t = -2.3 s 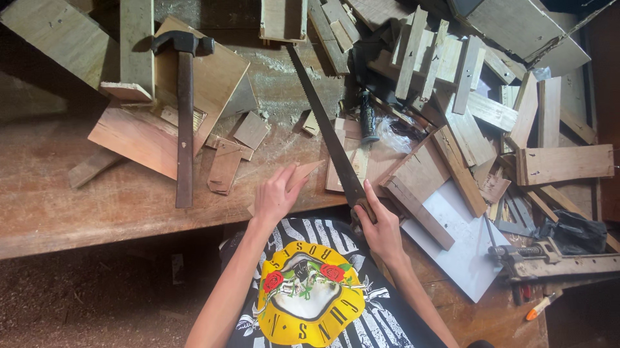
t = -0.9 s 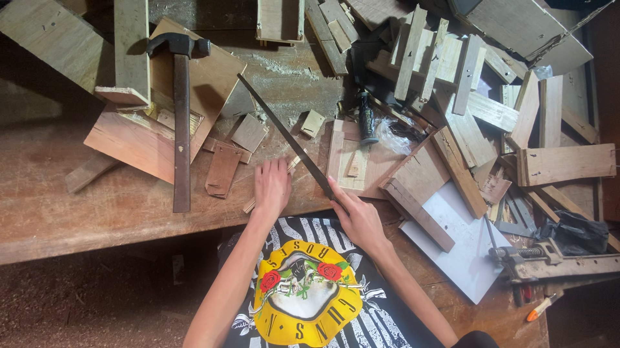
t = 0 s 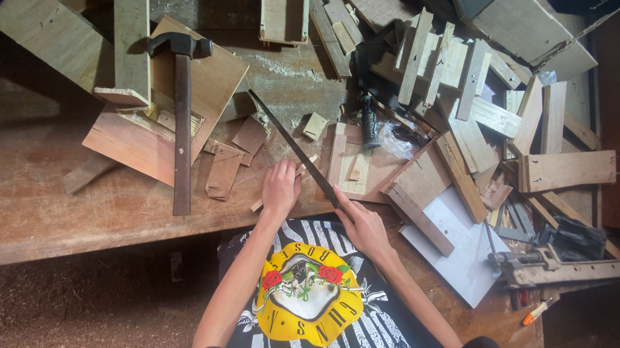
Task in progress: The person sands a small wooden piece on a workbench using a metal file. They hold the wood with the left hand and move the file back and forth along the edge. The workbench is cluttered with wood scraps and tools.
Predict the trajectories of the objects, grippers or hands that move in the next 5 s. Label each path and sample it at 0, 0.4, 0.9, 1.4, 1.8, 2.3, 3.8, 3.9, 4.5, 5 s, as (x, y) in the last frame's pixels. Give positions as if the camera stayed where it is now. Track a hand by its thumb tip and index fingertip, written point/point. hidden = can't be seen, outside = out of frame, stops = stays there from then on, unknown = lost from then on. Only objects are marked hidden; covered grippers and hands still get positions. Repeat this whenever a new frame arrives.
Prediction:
long dark metal file: (296, 150) (300, 147) (296, 142) (290, 142) (289, 136) (296, 145) (295, 147) (293, 141) (298, 152) (295, 152)
small thin wooden piece: (284, 183) (283, 182) (281, 184) (283, 181) (282, 180) (288, 176) (283, 180) (287, 177) (289, 170) (285, 167)
right hand: (337, 214)/(335, 186) (337, 211)/(336, 184) (334, 207)/(334, 179) (332, 205)/(330, 178) (330, 199)/(328, 172) (336, 212)/(335, 185) (332, 211)/(330, 182) (330, 210)/(328, 181) (333, 219)/(333, 189) (333, 216)/(331, 185)

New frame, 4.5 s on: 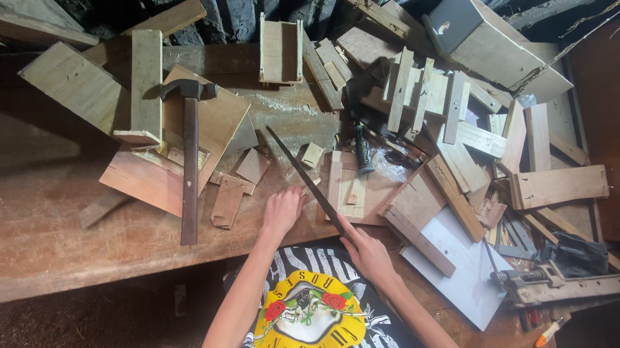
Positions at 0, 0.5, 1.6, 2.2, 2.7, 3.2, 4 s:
long dark metal file: (305, 178) (302, 178) (281, 162) (291, 170) (294, 170) (295, 178) (293, 172)
small thin wooden piece: (296, 195) (293, 193) (278, 187) (281, 186) stops
left hand: (304, 196)/(297, 194) (299, 192)/(290, 187) (282, 189)/(278, 183) stops
right hand: (342, 241)/(339, 211) (341, 237)/(338, 208) (320, 222)/(317, 194) (323, 231)/(321, 201) (325, 232)/(323, 202) (329, 237)/(328, 208) (326, 231)/(328, 207)

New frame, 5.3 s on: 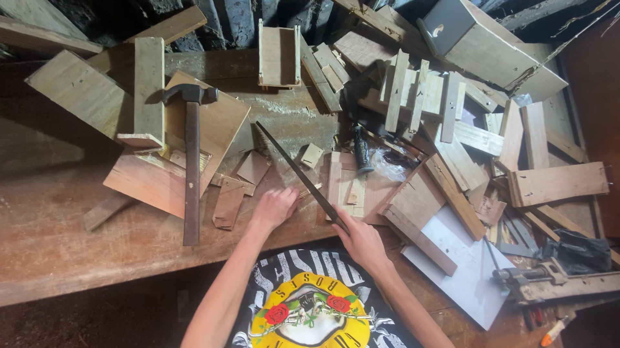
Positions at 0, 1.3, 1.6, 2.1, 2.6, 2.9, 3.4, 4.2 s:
long dark metal file: (299, 173) (307, 179) (306, 175) (310, 181) (311, 184) (308, 180) (306, 177) (312, 184)
right hand: (335, 226)/(334, 203) (343, 235)/(343, 211) (340, 231)/(340, 207) (345, 239)/(346, 215) (346, 239)/(351, 225) (344, 234)/(350, 225) (341, 231)/(347, 219) (350, 239)/(355, 227)

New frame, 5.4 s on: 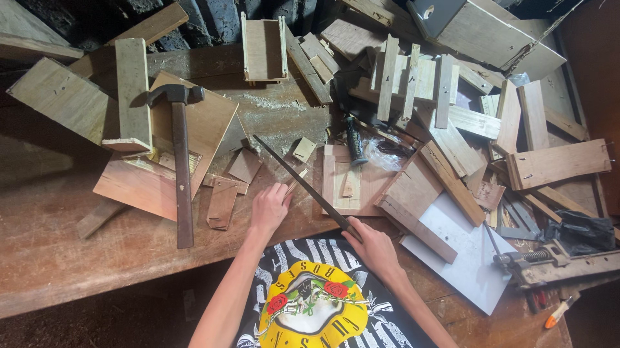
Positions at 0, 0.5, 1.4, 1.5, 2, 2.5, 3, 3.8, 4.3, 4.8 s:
long dark metal file: (302, 183) (296, 180) (290, 169) (290, 169) (294, 179) (299, 182) (301, 176) (294, 166) (302, 174) (296, 175)
small thin wooden piece: (289, 189) (290, 191) (293, 203) (290, 195) (287, 194) (284, 191) (288, 187) (288, 189) (292, 187) (280, 184)
right hand: (345, 236)/(349, 222) (345, 232)/(348, 217) (328, 222)/(334, 209) (329, 223)/(334, 209) (339, 232)/(342, 221) (342, 231)/(346, 217) (336, 227)/(341, 211) (330, 218)/(335, 206) (336, 223)/(341, 210) (337, 226)/(342, 213)

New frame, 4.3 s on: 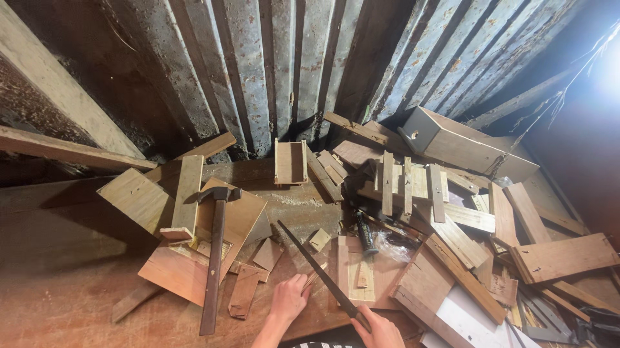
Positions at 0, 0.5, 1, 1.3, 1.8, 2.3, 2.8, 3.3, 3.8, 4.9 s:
long dark metal file: (319, 269) (312, 269) (315, 268) (309, 259) (311, 261) (313, 263) (312, 253) (297, 250) (299, 245) (308, 254)
small thin wooden piece: (308, 280) (298, 278) (302, 276) (305, 281) (307, 287) (303, 274) (302, 275) (293, 288) (291, 290) (295, 286)
left hand: (309, 286)/(303, 283) (304, 282)/(298, 280) (304, 283)/(298, 280) (308, 283)/(301, 284) (311, 284)/(304, 286) (305, 280)/(300, 276) (303, 280)/(301, 269) (302, 284)/(300, 272) (306, 283)/(302, 276) (308, 281)/(306, 276)
right hand: (354, 323)/(359, 308) (354, 325)/(358, 310) (354, 321)/(360, 308) (341, 307)/(346, 295) (346, 315)/(350, 300) (350, 318)/(348, 287) (347, 309)/(343, 278) (331, 299)/(327, 270) (330, 301)/(327, 273) (341, 310)/(337, 281)

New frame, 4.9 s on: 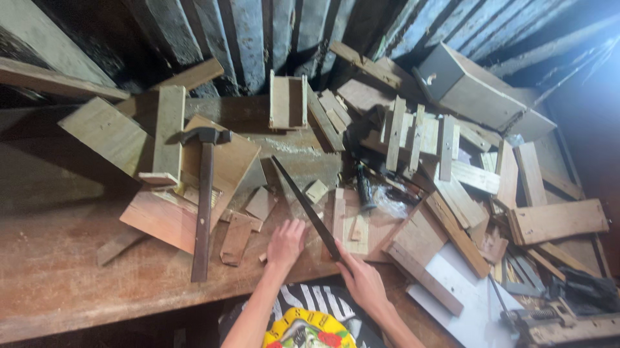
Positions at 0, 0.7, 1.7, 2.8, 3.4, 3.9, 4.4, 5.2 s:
long dark metal file: (308, 208) (306, 202) (309, 207) (313, 217) (313, 203) (306, 189) (307, 192) (298, 191)
small thin wooden piece: (291, 237) (292, 238) (292, 225) (295, 225) (303, 228) (303, 231) (298, 232) (295, 236)
left hand: (305, 232)/(302, 227) (305, 232)/(305, 227) (295, 231)/(290, 225) (296, 232)/(293, 226) (299, 236)/(300, 225) (299, 239)/(301, 231) (299, 238)/(297, 231) (294, 243)/(294, 236)
right hand: (338, 265)/(336, 237) (338, 259)/(335, 233) (342, 264)/(340, 236) (350, 276)/(346, 247) (343, 259)/(343, 233) (336, 246)/(337, 219) (334, 246)/(336, 219) (327, 248)/(326, 221)

